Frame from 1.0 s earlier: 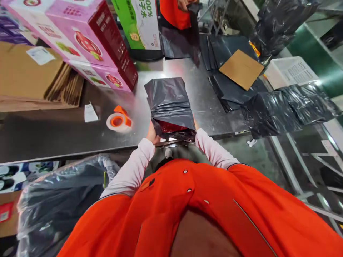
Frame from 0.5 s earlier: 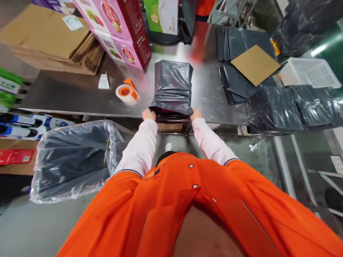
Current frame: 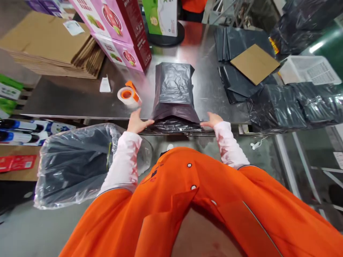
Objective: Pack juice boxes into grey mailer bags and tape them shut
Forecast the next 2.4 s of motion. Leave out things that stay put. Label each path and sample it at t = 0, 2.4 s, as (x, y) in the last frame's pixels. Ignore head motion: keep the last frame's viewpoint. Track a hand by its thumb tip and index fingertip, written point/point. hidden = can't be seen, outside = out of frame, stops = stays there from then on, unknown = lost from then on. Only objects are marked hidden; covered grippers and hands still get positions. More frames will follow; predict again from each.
grey mailer bag with juice box inside: (174, 93) (175, 84)
left hand: (153, 120)/(142, 107) (201, 109)/(201, 110)
right hand: (197, 119)/(203, 110) (199, 110)/(201, 109)

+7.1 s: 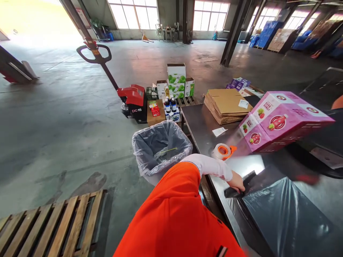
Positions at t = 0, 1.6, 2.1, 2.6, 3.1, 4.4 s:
grey mailer bag with juice box inside: hidden (266, 208) (270, 228) (267, 222) stops
orange tape dispenser with clear tape roll: (223, 151) (223, 151) (225, 149) (292, 173) (317, 197) (321, 204)

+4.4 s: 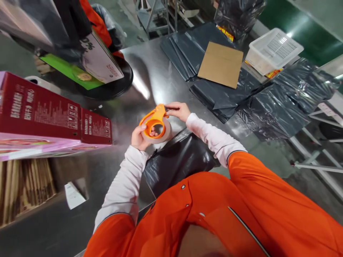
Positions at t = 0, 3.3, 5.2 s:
grey mailer bag with juice box inside: (180, 161) (145, 184) (169, 167)
orange tape dispenser with clear tape roll: (155, 126) (159, 205) (115, 211)
left hand: (147, 124)/(154, 119) (161, 213)/(148, 204) (122, 212)/(118, 203)
right hand: (162, 114)/(163, 110) (172, 195)/(151, 203) unknown

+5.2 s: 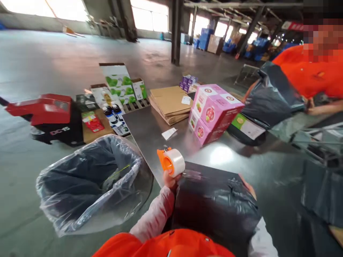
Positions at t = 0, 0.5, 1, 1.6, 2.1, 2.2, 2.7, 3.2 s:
grey mailer bag with juice box inside: (214, 207) (223, 215) (223, 215) (223, 215) (224, 218) (221, 216) (222, 217) (210, 200)
orange tape dispenser with clear tape roll: (171, 161) (197, 158) (216, 157) (192, 180) (173, 197) (166, 206) (181, 246) (172, 180)
left hand: (171, 167)/(173, 162) (192, 161)/(195, 154) (214, 155)/(220, 152) unknown

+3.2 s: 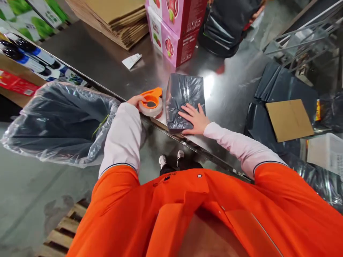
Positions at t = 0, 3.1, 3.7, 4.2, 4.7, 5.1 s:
grey mailer bag with juice box inside: (185, 101) hidden hidden (175, 83) stops
orange tape dispenser with clear tape roll: (151, 103) hidden hidden (142, 56) (153, 50) (158, 55)

